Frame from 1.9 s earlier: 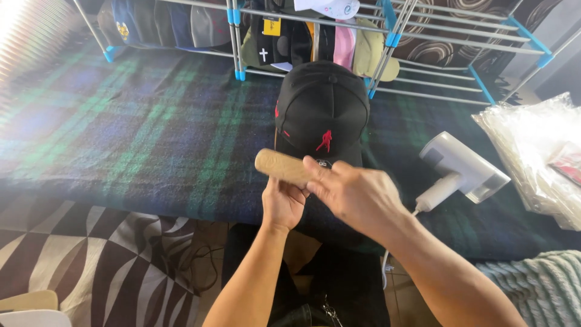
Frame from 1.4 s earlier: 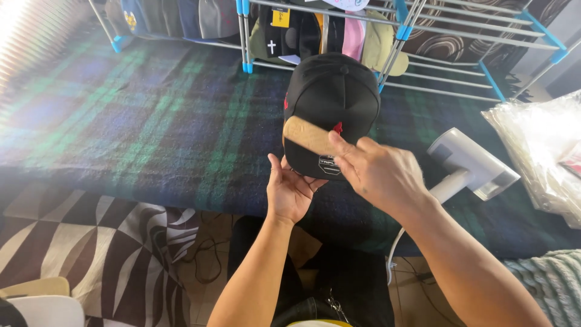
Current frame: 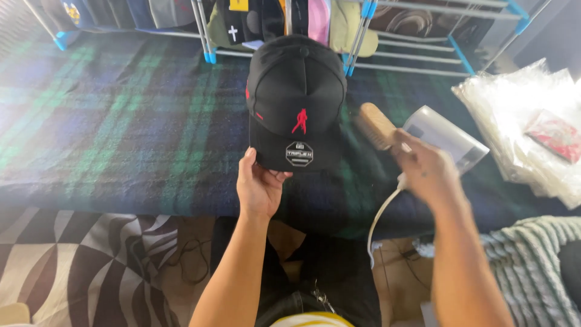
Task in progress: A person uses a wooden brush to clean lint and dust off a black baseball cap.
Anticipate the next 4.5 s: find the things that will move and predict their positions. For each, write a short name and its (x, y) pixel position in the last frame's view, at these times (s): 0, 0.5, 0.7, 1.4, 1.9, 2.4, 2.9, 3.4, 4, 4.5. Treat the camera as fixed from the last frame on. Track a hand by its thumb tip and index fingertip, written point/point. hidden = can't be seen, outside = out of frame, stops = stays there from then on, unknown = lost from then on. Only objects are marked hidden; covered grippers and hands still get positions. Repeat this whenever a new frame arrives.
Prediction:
wooden brush: (388, 136) (339, 120) (343, 81) (377, 104) (373, 84) (368, 110) (337, 61) (355, 79) (376, 77) (315, 72)
left hand: (252, 150)/(262, 136) (271, 156)/(271, 149) (271, 157)/(271, 151) (270, 158)/(271, 150) (272, 156)/(273, 149) (272, 156)/(274, 145) (272, 157)/(273, 147) stops
right hand: (400, 153)/(397, 134) (353, 144)/(350, 128) (355, 102)/(355, 93) (389, 133)/(394, 114) (383, 87)/(379, 86) (370, 130)/(369, 118) (355, 73)/(352, 70) (367, 102)/(366, 90) (385, 94)/(384, 83) (362, 74)/(362, 68)

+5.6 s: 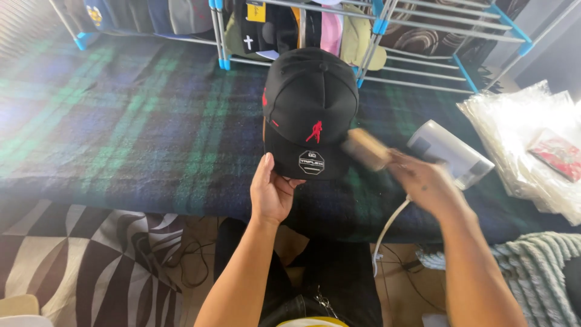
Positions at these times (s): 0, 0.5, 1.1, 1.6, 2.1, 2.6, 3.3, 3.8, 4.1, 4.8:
wooden brush: (377, 154) (402, 116) (289, 154) (325, 143) (372, 88) (294, 99) (391, 120) (418, 68) (480, 55) (542, 24)
black cap with red embroidery: (310, 113) (310, 111) (312, 106) (315, 105) (314, 111) (312, 112) (315, 110) (331, 71) (361, 58) (380, 20)
left hand: (268, 155)/(280, 154) (272, 154)/(285, 149) (233, 158)/(281, 146) (271, 153)/(282, 145) (273, 154)/(282, 144) (274, 156)/(281, 145) (273, 144)/(279, 130) (286, 90)/(276, 72) (290, 81)/(274, 71) (380, 102)/(363, 77)
right hand: (395, 168)/(391, 156) (413, 141)/(421, 116) (305, 167)/(294, 143) (346, 169)/(344, 150) (379, 97)/(371, 93) (317, 110)/(308, 94) (377, 122)/(370, 137) (376, 90)/(390, 92) (416, 72)/(436, 77) (446, 49)/(462, 70)

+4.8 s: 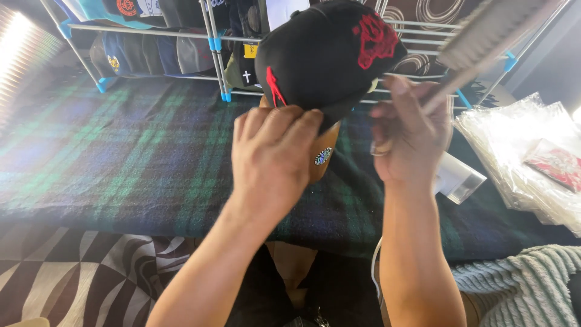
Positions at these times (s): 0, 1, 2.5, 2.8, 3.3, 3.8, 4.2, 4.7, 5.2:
wooden brush: (468, 59) (371, 132) (356, 90) (361, 127) (298, 155) (299, 156) (320, 123) (271, 141) (267, 141)
black cap with red embroidery: (325, 65) (355, 235) (303, 113) (296, 107) (296, 110) (295, 111) (284, 114) (300, 111) (296, 112)
left hand: (335, 132)/(317, 112) (278, 169)/(284, 161) (258, 105)/(258, 107) (274, 146)/(280, 136) (285, 163)/(280, 168) (282, 171)/(284, 165) (278, 173)/(282, 151) (283, 184)/(269, 155) (275, 184)/(270, 158)
right hand: (393, 82)/(411, 99) (350, 157)/(351, 142) (337, 109)/(341, 109) (333, 147)/(347, 156) (309, 164)/(311, 163) (312, 167)/(318, 173) (322, 153)/(340, 154) (291, 155)/(290, 139) (284, 159)/(284, 137)

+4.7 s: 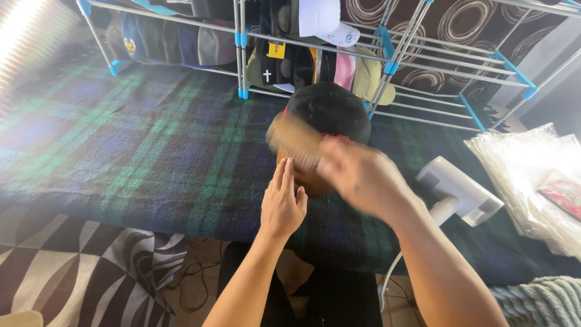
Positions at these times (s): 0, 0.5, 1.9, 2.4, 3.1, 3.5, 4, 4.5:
wooden brush: (304, 148) (299, 147) (323, 79) (261, 127) (299, 76) (280, 75) (276, 120) (392, 106)
black cap with red embroidery: (328, 118) (324, 119) (313, 126) (330, 114) (302, 133) (320, 131) (330, 120) (331, 123)
left hand: (301, 191)/(290, 160) (293, 190)/(291, 163) (309, 197)/(305, 163) (311, 200)/(310, 180) (310, 198)/(309, 165) (312, 199)/(310, 167) (314, 200)/(306, 195) (330, 182)/(335, 162)
right hand: (325, 164)/(323, 147) (316, 167)/(317, 145) (342, 90)/(351, 87) (282, 143)/(284, 141) (307, 97)/(297, 87) (295, 91)/(296, 89) (296, 149)/(290, 123) (402, 134)/(406, 116)

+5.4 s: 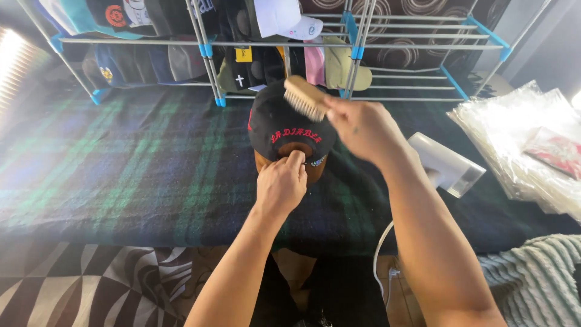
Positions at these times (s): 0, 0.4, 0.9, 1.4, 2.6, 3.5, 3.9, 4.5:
wooden brush: (314, 102) (358, 97) (335, 151) (339, 105) (340, 90) (263, 171) (250, 187) (329, 128)
left hand: (302, 167)/(301, 162) (300, 167)/(302, 161) (291, 177)/(299, 156) (292, 183)/(301, 157) (291, 183)/(298, 157) (301, 188)/(303, 162) (304, 183)/(302, 172) (299, 189)/(305, 159)
right hand: (334, 119)/(326, 105) (368, 124)/(369, 106) (335, 178)/(344, 161) (346, 134)/(349, 116) (357, 114)/(355, 98) (291, 191)/(275, 176) (272, 204)/(265, 192) (335, 159)/(339, 140)

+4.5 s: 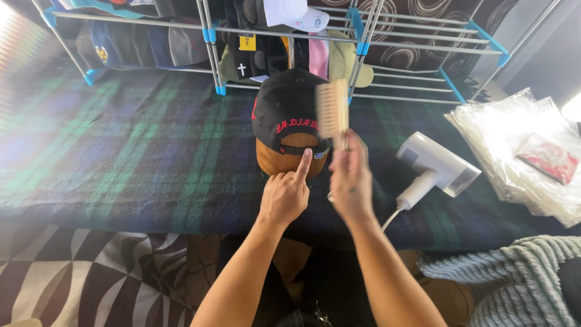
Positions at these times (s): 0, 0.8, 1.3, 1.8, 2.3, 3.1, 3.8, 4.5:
wooden brush: (336, 122) (356, 117) (354, 126) (348, 155) (357, 90) (345, 91) (351, 100) (246, 135)
left hand: (301, 181)/(310, 152) (299, 179)/(303, 148) (296, 176)/(297, 147) (286, 173)/(291, 148) (289, 173)/(291, 150) (289, 175)/(292, 148) (289, 173)/(294, 147) (266, 154)/(239, 137)
right hand: (341, 152)/(345, 134) (363, 125)/(362, 120) (356, 157)/(363, 139) (355, 167)/(356, 156) (365, 105)/(366, 93) (361, 104)/(356, 94) (363, 115)/(362, 103) (265, 182)/(261, 168)

